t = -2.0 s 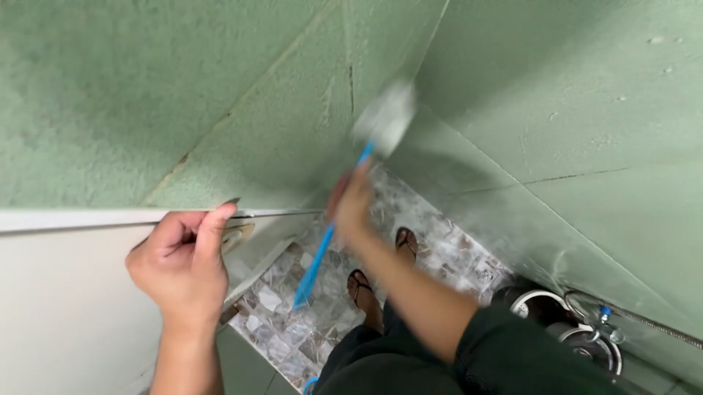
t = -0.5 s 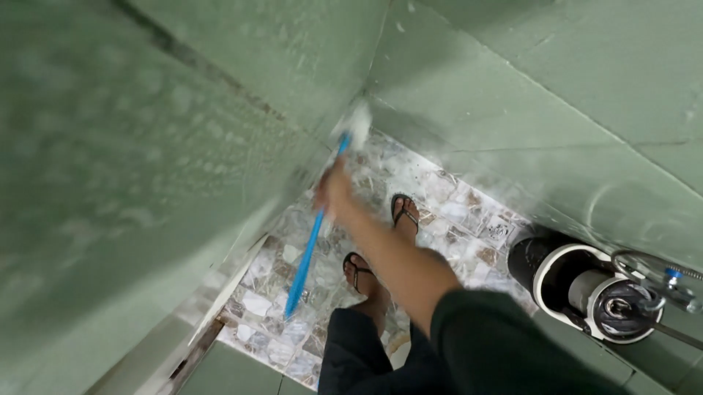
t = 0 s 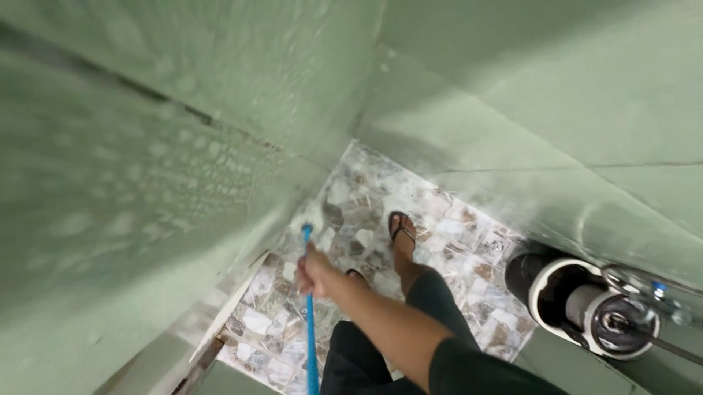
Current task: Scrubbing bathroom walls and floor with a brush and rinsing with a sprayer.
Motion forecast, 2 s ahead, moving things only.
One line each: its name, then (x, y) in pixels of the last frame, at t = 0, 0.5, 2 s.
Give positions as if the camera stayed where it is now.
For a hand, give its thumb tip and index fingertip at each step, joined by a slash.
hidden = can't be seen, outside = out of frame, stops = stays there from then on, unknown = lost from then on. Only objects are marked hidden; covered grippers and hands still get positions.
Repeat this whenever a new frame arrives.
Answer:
blue-handled toilet brush with white bristles: (310, 280) (519, 231) hidden
right hand: (314, 233)/(311, 258) (516, 242)/(504, 220) unknown

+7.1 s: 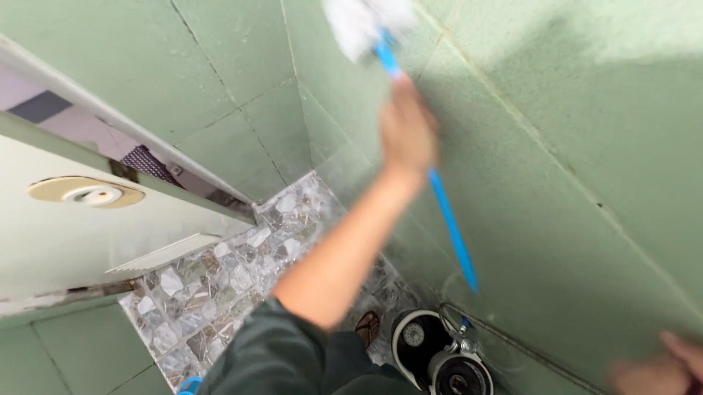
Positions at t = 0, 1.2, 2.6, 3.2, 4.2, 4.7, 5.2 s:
blue-handled toilet brush with white bristles: (415, 132) (427, 134) (547, 349) (384, 269) (514, 349) (438, 323) (444, 327)
left hand: (399, 82)/(418, 120) (362, 99)/(361, 140) unknown
right hand: (650, 358)/(660, 349) (410, 120)/(411, 113) (549, 348)/(505, 312) (427, 291)/(408, 278) (503, 337)/(470, 321) (461, 325)/(442, 321) (462, 331)/(441, 323)

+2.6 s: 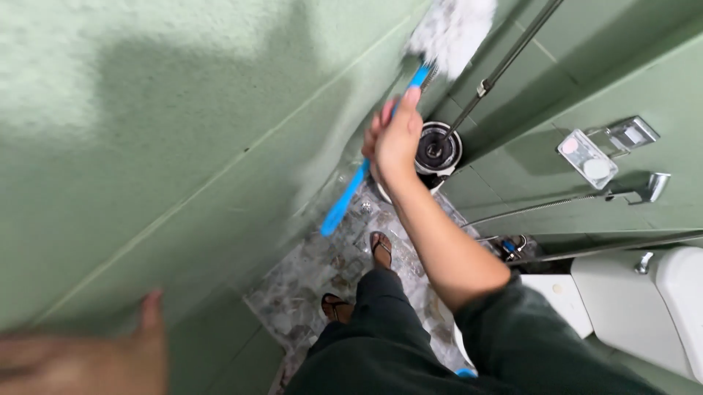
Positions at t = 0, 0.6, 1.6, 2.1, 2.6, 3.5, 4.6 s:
blue-handled toilet brush with white bristles: (398, 115) (339, 239) (400, 131) (384, 189) (387, 181) (395, 145) (313, 268)
right hand: (397, 114)/(369, 145) (357, 196)/(346, 212) (391, 141)/(380, 166) (384, 170)/(382, 184) (390, 166)/(384, 183) (390, 147)/(382, 165) (342, 201)/(330, 224)

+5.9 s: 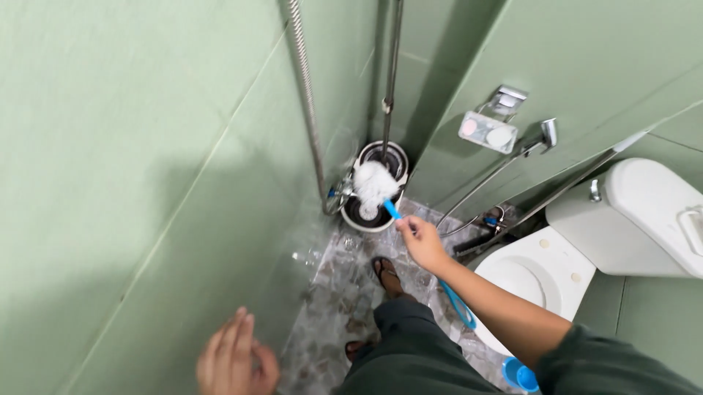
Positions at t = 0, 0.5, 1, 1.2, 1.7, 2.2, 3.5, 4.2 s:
blue-handled toilet brush with white bristles: (410, 230) (339, 70) (368, 45) (362, 159) (371, 153) (371, 194) (324, 252) (300, 370)
right hand: (396, 219)/(398, 227) (336, 60)/(332, 81) (367, 32)/(359, 58) (357, 119)/(355, 137) (366, 118)/(363, 137) (359, 163)/(362, 183) (312, 227)/(318, 233) (296, 283)/(299, 277)

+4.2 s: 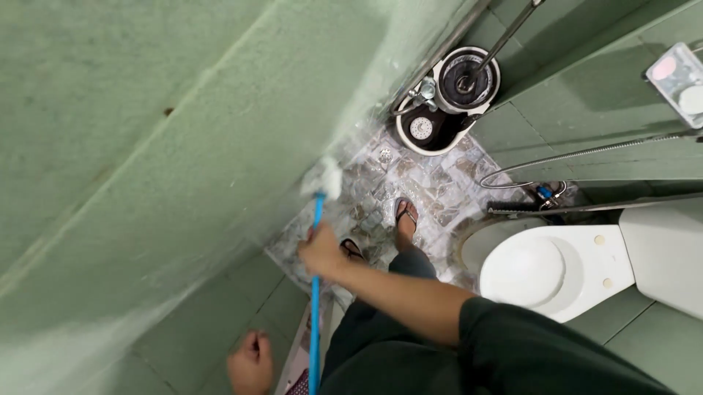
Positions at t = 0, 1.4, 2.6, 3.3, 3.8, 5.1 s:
blue-handled toilet brush with white bristles: (317, 263) (271, 254) (301, 271) (288, 256) (285, 264) (383, 219)
left hand: (262, 332)/(261, 339) (224, 294)/(232, 294) (264, 351)/(261, 350) (90, 347)/(84, 358) (108, 345)/(89, 365) (350, 261)/(347, 257)
right hand: (337, 180)/(343, 174) (259, 264)/(271, 255) (279, 256)/(296, 270) (276, 248)/(291, 261) (269, 258)/(284, 271) (394, 229)/(382, 216)

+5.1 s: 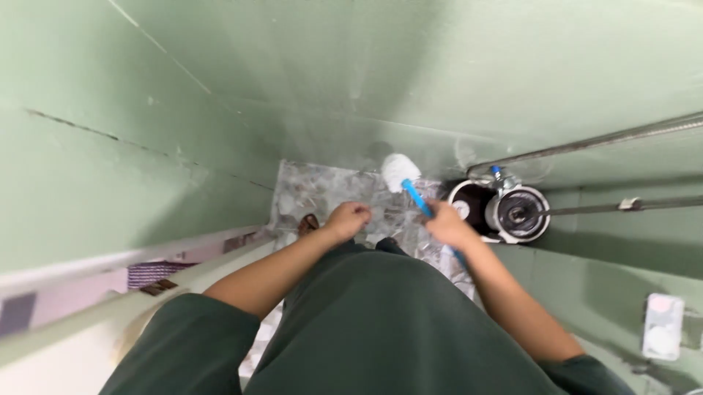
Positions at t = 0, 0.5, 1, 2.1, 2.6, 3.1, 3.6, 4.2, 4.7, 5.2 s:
blue-handled toilet brush with white bristles: (422, 206) (401, 231) (430, 232) (408, 263) (441, 279) (473, 277) (461, 241) (452, 228) (448, 209) (467, 197)
long metal-handled floor brush: (546, 387) (546, 387) (546, 387) (546, 387) (546, 387) (546, 387) (546, 387) (546, 387) outside (516, 375)
left hand: (370, 209)/(366, 207) (398, 222)/(401, 226) (388, 215)/(390, 223) (355, 176)/(347, 187) (393, 193)/(382, 205) (469, 264)/(453, 273) (464, 249)/(458, 246) (454, 235)/(446, 233) (449, 214)/(443, 212) (468, 205)/(462, 200)
right hand: (423, 218)/(422, 205) (446, 263)/(435, 247) (478, 273)/(473, 266) (400, 303)/(402, 303) (427, 318)/(429, 316) (480, 307)/(471, 303) (516, 382)/(507, 375) outside outside outside

